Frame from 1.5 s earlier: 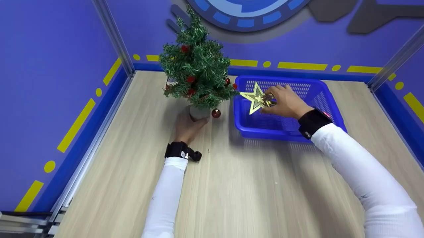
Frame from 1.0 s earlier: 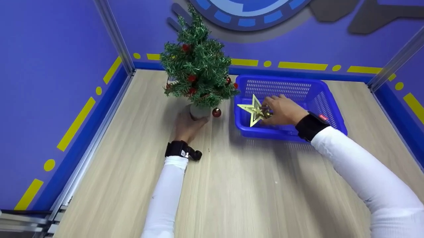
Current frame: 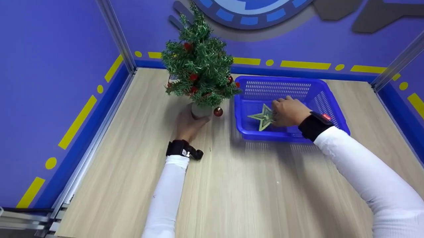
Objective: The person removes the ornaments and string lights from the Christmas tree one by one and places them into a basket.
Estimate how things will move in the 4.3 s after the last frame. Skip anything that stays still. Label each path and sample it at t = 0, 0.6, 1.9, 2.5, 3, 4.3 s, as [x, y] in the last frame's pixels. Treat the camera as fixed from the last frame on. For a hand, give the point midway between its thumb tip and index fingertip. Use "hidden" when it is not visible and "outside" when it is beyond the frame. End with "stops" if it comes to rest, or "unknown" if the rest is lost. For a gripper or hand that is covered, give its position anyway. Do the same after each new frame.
gold star tree topper: [264, 118] [267, 122] [258, 120] [263, 122] [278, 114] [278, 114]
right hand: [275, 121] [280, 123] [270, 122] [266, 121] [275, 89] [248, 132]

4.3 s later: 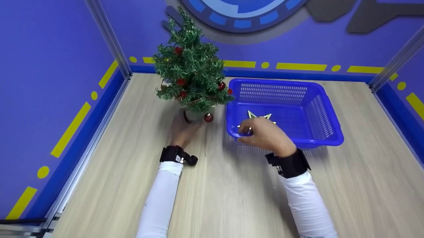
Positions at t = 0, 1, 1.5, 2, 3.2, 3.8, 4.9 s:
red ball ornament: [209, 117] [211, 115] [216, 112] [220, 111] [250, 116] [251, 126] [252, 131]
right hand: [239, 139] [214, 120] [219, 119] [222, 117] [252, 123] [254, 132] [257, 134]

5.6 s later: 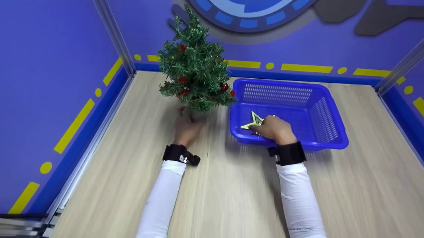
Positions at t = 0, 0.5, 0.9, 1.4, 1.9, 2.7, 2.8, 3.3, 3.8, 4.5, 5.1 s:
red ball ornament: [224, 87] [224, 87] [224, 87] [224, 87] [224, 87] [221, 89] [222, 88] [231, 84] [239, 78] [227, 79] [236, 65]
right hand: [258, 133] [248, 109] [241, 106] [233, 96] [225, 95] [221, 90] [223, 90] [234, 87] [240, 85] [230, 83] [237, 70]

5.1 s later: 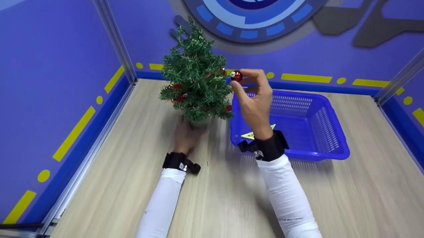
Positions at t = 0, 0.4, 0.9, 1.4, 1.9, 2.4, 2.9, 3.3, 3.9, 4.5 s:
red ball ornament: [237, 76] [248, 77] [255, 94] [258, 116] [260, 127] [261, 135] [263, 136] [261, 138] [262, 140] [263, 142]
right hand: [238, 80] [250, 82] [256, 98] [258, 119] [260, 131] [261, 138] [260, 141] [259, 143] [260, 136] [257, 123]

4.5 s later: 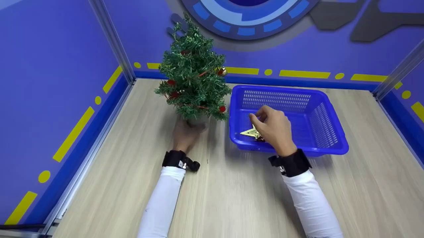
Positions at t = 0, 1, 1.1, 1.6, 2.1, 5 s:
gold ball ornament: [223, 71] [223, 71] [223, 71] [223, 71] [223, 71] [244, 78]
left hand: [199, 118] [202, 123] [201, 121] [197, 125] [193, 125] [187, 121]
right hand: [255, 120] [244, 113] [245, 109] [244, 106] [241, 100] [242, 84]

